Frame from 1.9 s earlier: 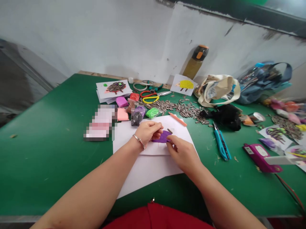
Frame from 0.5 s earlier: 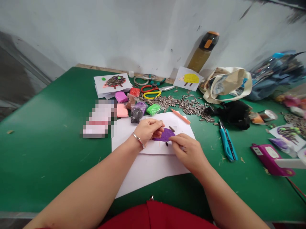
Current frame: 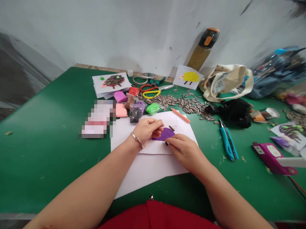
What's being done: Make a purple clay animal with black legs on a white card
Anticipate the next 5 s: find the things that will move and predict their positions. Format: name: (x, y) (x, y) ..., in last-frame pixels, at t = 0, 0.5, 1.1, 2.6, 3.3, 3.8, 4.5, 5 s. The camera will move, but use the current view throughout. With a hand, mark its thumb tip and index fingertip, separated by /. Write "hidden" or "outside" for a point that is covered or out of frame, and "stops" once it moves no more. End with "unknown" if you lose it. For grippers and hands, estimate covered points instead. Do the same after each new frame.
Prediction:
right hand: (170, 144)/(163, 143) (171, 144)/(166, 143) (173, 142)/(167, 141) (171, 145)/(168, 147) (172, 148)/(166, 148) (173, 147)/(166, 145) (173, 148)/(166, 149) (175, 149)/(165, 147)

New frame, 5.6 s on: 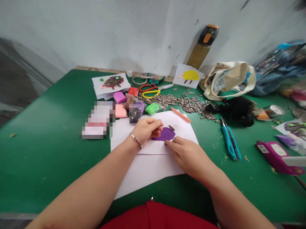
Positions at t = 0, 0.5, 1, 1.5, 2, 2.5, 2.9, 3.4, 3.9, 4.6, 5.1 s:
right hand: (174, 149)/(166, 144) (174, 149)/(165, 147) (175, 147)/(165, 142) (174, 149)/(165, 145) (175, 149)/(166, 144) (173, 149)/(165, 143) (174, 150)/(165, 144) (174, 152)/(166, 148) (173, 156)/(166, 153) (172, 156)/(165, 149) (173, 152)/(166, 143)

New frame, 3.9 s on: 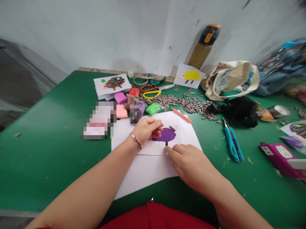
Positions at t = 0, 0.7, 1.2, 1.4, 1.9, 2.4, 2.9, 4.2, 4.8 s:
right hand: (174, 157)/(167, 153) (172, 157)/(165, 150) (174, 152)/(166, 143) (175, 150)/(167, 141) (172, 141)/(172, 147) (167, 143)/(169, 146) (169, 140)/(170, 145) (168, 142)/(170, 148) (168, 143)/(170, 148)

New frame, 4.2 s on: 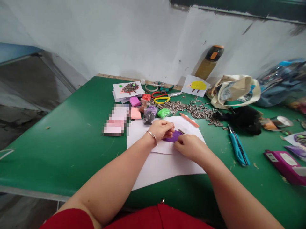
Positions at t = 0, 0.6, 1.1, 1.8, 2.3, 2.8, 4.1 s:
right hand: (178, 142)/(179, 149) (178, 143)/(180, 148) (185, 148)/(176, 143) (184, 148)/(175, 143) (180, 129)/(174, 130) (178, 128)/(172, 125) (179, 127)/(175, 124)

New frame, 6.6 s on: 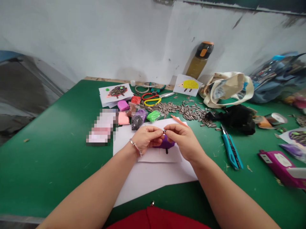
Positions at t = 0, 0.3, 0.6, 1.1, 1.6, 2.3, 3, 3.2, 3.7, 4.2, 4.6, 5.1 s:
left hand: (167, 131)/(164, 134) (167, 132)/(163, 134) (167, 133)/(164, 135) (166, 131)/(162, 133) (166, 129)/(161, 134) (161, 124)/(158, 130) (165, 129)/(160, 132) (166, 130)/(163, 132) (164, 129)/(160, 131) stops
right hand: (166, 132)/(165, 131) (165, 134)/(162, 133) (167, 134)/(163, 136) (170, 132)/(165, 130) (166, 131)/(167, 137) (166, 131)/(167, 137) (168, 132)/(167, 137) (169, 131)/(165, 129) (167, 132)/(164, 133) (168, 131)/(167, 136) (166, 133)/(163, 135) (166, 134)/(162, 135)

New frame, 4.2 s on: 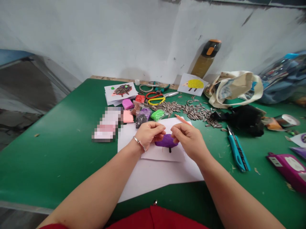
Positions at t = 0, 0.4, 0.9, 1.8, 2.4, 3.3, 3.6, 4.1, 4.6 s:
right hand: (173, 129)/(172, 135) (171, 131)/(167, 134) (170, 133)/(166, 134) (168, 133)/(167, 138) (166, 136)/(164, 134) (168, 135)/(165, 133) (171, 132)/(170, 137) (171, 127)/(168, 128) (173, 128)/(172, 134)

